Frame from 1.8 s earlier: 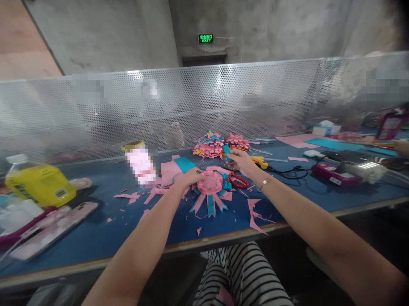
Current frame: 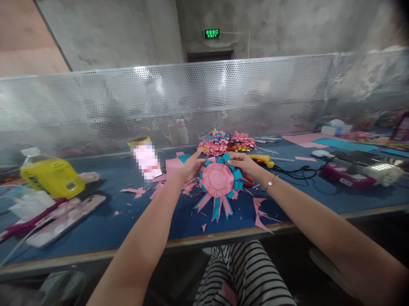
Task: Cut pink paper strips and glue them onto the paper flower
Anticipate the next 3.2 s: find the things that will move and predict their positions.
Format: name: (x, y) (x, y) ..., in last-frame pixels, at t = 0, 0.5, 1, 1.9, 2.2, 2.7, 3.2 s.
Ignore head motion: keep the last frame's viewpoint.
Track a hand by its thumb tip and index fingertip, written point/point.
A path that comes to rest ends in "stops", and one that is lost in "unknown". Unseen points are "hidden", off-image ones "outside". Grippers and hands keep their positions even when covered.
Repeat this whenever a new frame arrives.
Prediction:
pink and blue paper flower rosette: (218, 180) (220, 179) (221, 179) (201, 145) (203, 139) (218, 146) (216, 146)
small blue paper strip: (226, 157) (230, 156) (229, 156) (227, 160) (217, 171) hidden hidden
left hand: (203, 149)/(213, 166) (205, 153)/(209, 159) (211, 155)/(214, 157) (194, 148)/(187, 149) (196, 147)/(189, 149) (211, 154)/(204, 153) (210, 154)/(203, 153)
right hand: (228, 164)/(228, 164) (231, 162)/(232, 163) (230, 162)/(232, 163) (228, 165)/(230, 166) (220, 177)/(225, 178) (225, 160)/(227, 164) (227, 163)/(228, 162)

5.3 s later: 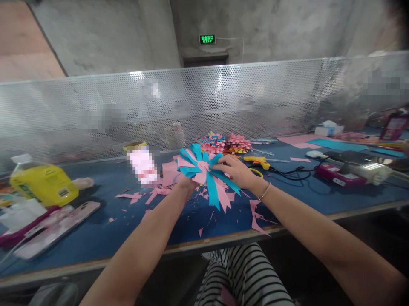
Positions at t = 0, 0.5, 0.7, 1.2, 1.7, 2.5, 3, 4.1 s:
pink and blue paper flower rosette: (203, 168) (203, 168) (203, 168) (207, 152) (210, 161) (216, 159) (218, 155) (207, 178)
right hand: (222, 172)/(210, 169) (222, 172)/(210, 168) (220, 174)/(210, 169) (221, 172)/(217, 161) (233, 153)/(227, 151) (227, 162)/(230, 157) (228, 158)/(230, 155) (236, 179)/(236, 176)

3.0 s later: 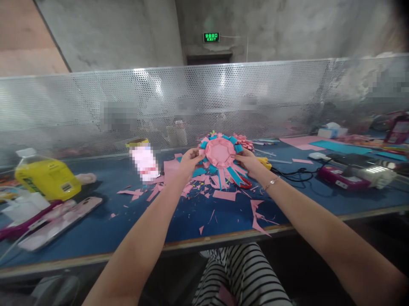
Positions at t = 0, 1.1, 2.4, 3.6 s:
pink and blue paper flower rosette: (220, 154) (207, 177) stops
left hand: (206, 155)/(203, 152) (190, 173)/(188, 173) (190, 172)/(186, 169) unknown
right hand: (230, 157)/(232, 154) (237, 178)/(237, 175) (241, 178)/(242, 171) (239, 178)/(241, 173)

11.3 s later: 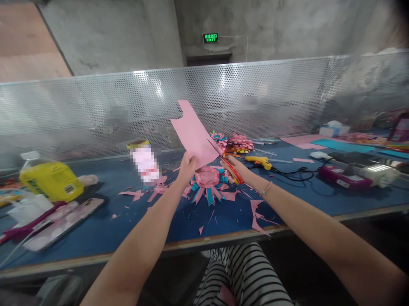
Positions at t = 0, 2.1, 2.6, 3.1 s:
large notched pink paper sheet: (194, 137) (204, 138) stops
left hand: (197, 156)/(196, 151) (202, 158)/(203, 152) stops
right hand: (220, 163)/(222, 162) (224, 163)/(228, 170) (225, 166)/(229, 166) (225, 167)/(228, 167)

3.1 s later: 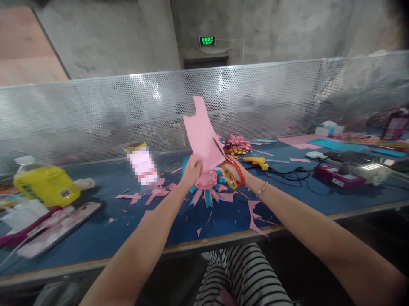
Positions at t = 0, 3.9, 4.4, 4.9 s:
large notched pink paper sheet: (203, 138) (217, 151) stops
left hand: (201, 160)/(202, 154) (214, 169)/(215, 167) (216, 172)/(217, 170) (217, 172)/(217, 170)

